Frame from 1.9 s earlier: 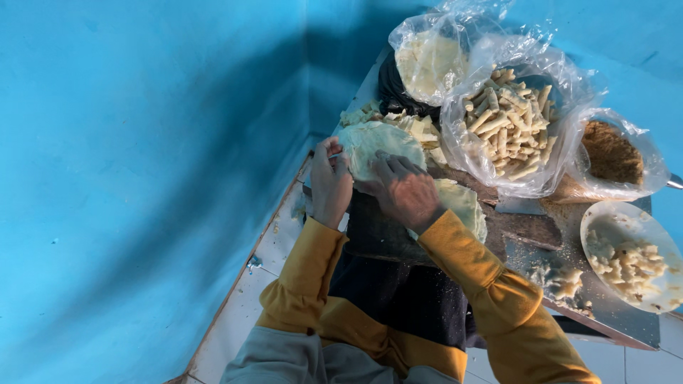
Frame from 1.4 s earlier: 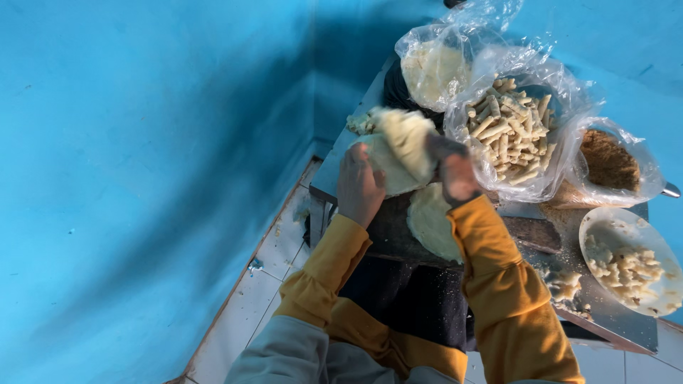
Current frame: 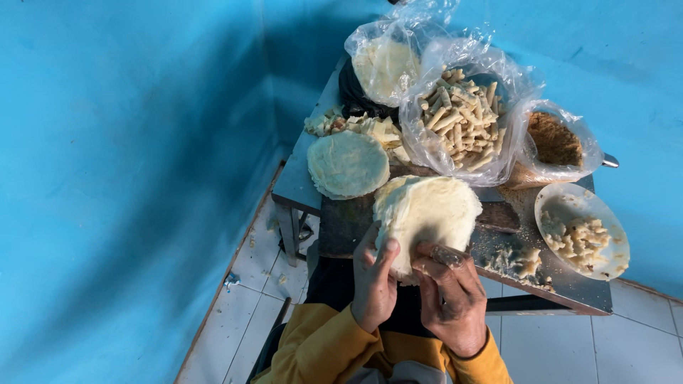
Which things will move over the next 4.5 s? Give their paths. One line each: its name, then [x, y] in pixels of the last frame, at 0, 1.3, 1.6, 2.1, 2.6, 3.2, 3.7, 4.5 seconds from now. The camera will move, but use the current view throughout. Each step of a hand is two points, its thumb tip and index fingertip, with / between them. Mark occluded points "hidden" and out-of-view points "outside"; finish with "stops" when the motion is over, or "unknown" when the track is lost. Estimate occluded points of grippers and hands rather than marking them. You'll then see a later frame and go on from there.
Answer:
thin bunch of round pastry wrappers: [427, 222] [438, 235] [436, 234] [437, 236] [432, 241] [410, 232] [312, 212] [298, 210]
single round pastry wrapper: hidden hidden hidden hidden hidden [447, 225] [500, 214] [415, 214]
left hand: [391, 243]/[401, 223] [427, 264]/[433, 259] [421, 258]/[430, 254] [415, 255]/[420, 259] [416, 255]/[422, 256] [393, 239]/[400, 229] [277, 232]/[277, 213] [257, 229]/[263, 205]
right hand: [423, 271]/[418, 262] [448, 263]/[455, 256] [445, 258]/[449, 254] [442, 264]/[446, 259] [443, 249]/[454, 249] [458, 231]/[462, 212] [541, 202]/[551, 189] [444, 211]/[444, 193]

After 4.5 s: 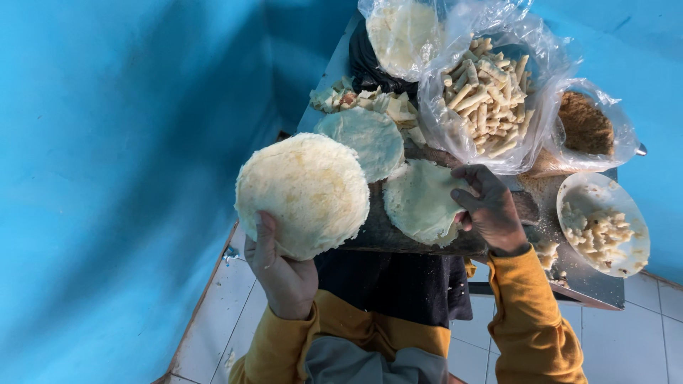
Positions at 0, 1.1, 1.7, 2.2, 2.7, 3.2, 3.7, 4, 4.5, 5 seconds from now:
thin bunch of round pastry wrappers: [303, 195] [426, 216] [436, 218] [438, 226] [429, 219] [405, 227] [365, 208] [301, 177] [313, 182] [326, 177]
single round pastry wrapper: [425, 199] [410, 189] [410, 189] [410, 189] [410, 189] [410, 189] [410, 189] [410, 189] hidden hidden
single round pastry wrapper: hidden hidden hidden hidden hidden [449, 215] [493, 213] [500, 212] [422, 196] [425, 196]
left hand: [259, 215]/[264, 187] [371, 219]/[396, 215] [394, 241]/[417, 239] [417, 244]/[427, 225] [423, 254]/[420, 220] [395, 226]/[401, 220] [319, 212]/[334, 194] [259, 193]/[269, 169] [271, 197]/[274, 176] [283, 192]/[292, 172]
right hand: [454, 196]/[454, 176] [409, 265]/[421, 237] [433, 259]/[439, 252] [462, 240]/[465, 234] [443, 237]/[445, 225] [476, 220]/[475, 221] [541, 201]/[534, 192] [517, 188]/[514, 198] [445, 173]/[440, 171] [451, 174]/[449, 174]

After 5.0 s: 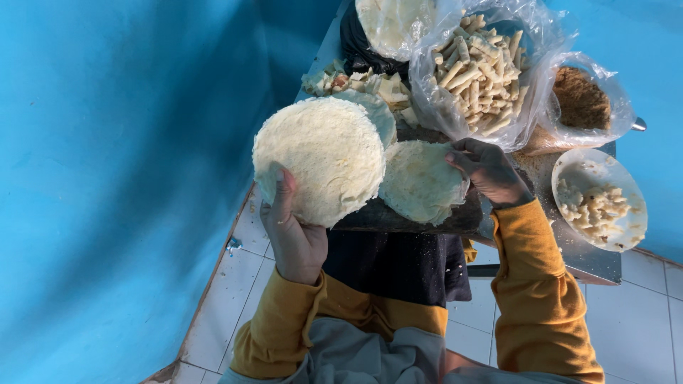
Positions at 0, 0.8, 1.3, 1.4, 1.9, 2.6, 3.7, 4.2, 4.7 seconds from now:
thin bunch of round pastry wrappers: [319, 160] [342, 115] [345, 122] stops
single round pastry wrapper: [423, 180] [414, 178] [432, 174] [428, 174] [433, 195] [440, 223] [412, 204] [407, 190] [404, 191]
left hand: [277, 176]/[287, 157] [314, 115]/[296, 103] [427, 179]/[420, 164] [431, 186]/[421, 166] [421, 178]/[426, 169] [414, 189]/[420, 196] [375, 155]/[377, 174] [344, 181]/[395, 170] [424, 231]/[422, 210]
right hand: [449, 156]/[447, 157] [452, 161]/[450, 163] [449, 164]/[443, 152] [443, 175]/[439, 156] [465, 169]/[467, 138] [456, 193]/[452, 185] [455, 226]/[445, 178] [460, 199]/[459, 164] [461, 227]/[469, 211]

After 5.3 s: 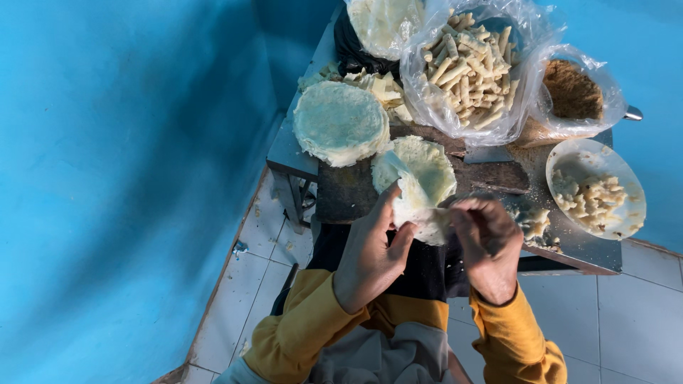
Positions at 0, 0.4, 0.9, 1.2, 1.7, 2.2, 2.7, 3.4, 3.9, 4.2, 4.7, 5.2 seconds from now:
single round pastry wrapper: [414, 203] [422, 209] [415, 210] [423, 204] [415, 199] [296, 169] [341, 157] [417, 170] [413, 204] [451, 134] [412, 163] [409, 175]
single round pastry wrapper: hidden hidden hidden hidden [453, 208] [457, 159] [412, 175] [418, 192] [418, 192] [418, 192] [418, 192] hidden
left hand: [416, 224]/[401, 178] [404, 212]/[408, 192] [418, 206]/[415, 195] [403, 191]/[411, 189] [419, 199]/[423, 197] [286, 175]/[300, 171] [348, 166]/[360, 180] [416, 158]/[421, 167] [427, 183]/[427, 177] [431, 136]/[423, 132] [388, 195]/[392, 192] [394, 191]/[387, 188]
right hand: [458, 212]/[456, 207] [459, 201]/[461, 192] [438, 203]/[438, 196] [450, 187]/[450, 188] [476, 190]/[474, 197] [491, 155]/[486, 146] [440, 177]/[442, 168] [456, 194]/[459, 159] [439, 194]/[431, 173] [477, 153]/[488, 121] [440, 194]/[439, 190] [431, 205]/[425, 195]

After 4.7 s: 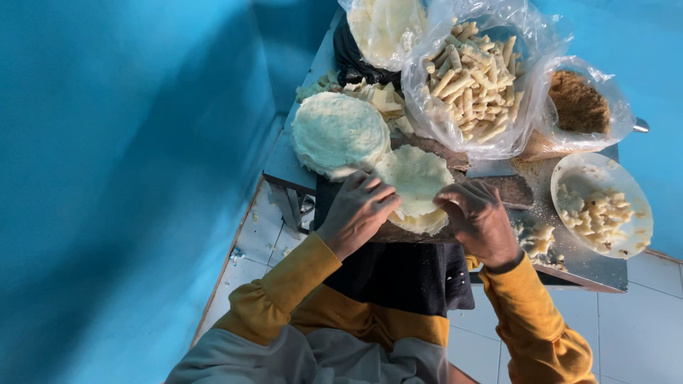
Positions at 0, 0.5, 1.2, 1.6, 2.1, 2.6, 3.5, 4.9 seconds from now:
thin bunch of round pastry wrappers: [340, 131] [340, 131] [354, 129] [377, 128] [357, 114] [434, 91] [425, 168] [421, 208]
stack of round pastry wrappers: hidden hidden [350, 135] [374, 131] [351, 120] [352, 134] [341, 140] [341, 140]
single round pastry wrapper: [413, 181] [410, 197] [410, 197] [410, 197] [410, 197] [410, 197] [410, 197] hidden
left hand: [387, 205]/[392, 203] [394, 203]/[387, 200] [336, 114]/[321, 99] [349, 97]/[342, 89] [312, 111]/[342, 93] [337, 94]/[327, 77] [401, 197]/[418, 200] [395, 210]/[396, 199]
right hand: [440, 205]/[440, 202] [432, 218]/[425, 208] [425, 216]/[419, 203] [420, 135]/[426, 103] [385, 106]/[395, 95] [469, 94]/[474, 75] [421, 214]/[440, 194] [457, 188]/[453, 182]

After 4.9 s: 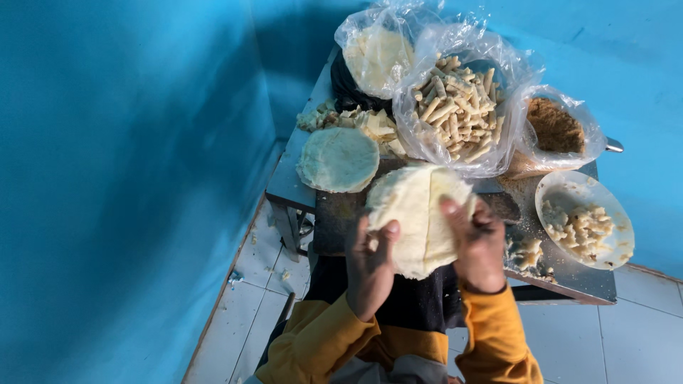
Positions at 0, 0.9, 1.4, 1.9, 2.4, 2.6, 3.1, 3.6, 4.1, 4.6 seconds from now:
thin bunch of round pastry wrappers: [414, 222] [291, 186] [321, 186] [330, 183] [333, 185] [343, 185] [428, 214] [407, 205] [412, 222] [412, 214]
single round pastry wrapper: [448, 208] [405, 206] [414, 207] [415, 200] [415, 199] [384, 196] stops
left hand: [391, 227]/[391, 217] [244, 216]/[243, 191] [279, 205]/[269, 179] [289, 202]/[286, 179] [295, 205]/[294, 192] [311, 195]/[306, 187] [393, 234]/[403, 251] [402, 233]/[417, 228] [402, 230]/[404, 222] [410, 240]/[406, 222]
right hand: [449, 205]/[445, 200] [428, 190]/[419, 188] [443, 194]/[443, 179] [399, 229]/[401, 224] [400, 223]/[401, 220] [402, 222]/[403, 213] [453, 201]/[460, 175] [431, 236]/[434, 233] [452, 225]/[450, 220] [441, 231]/[442, 223]

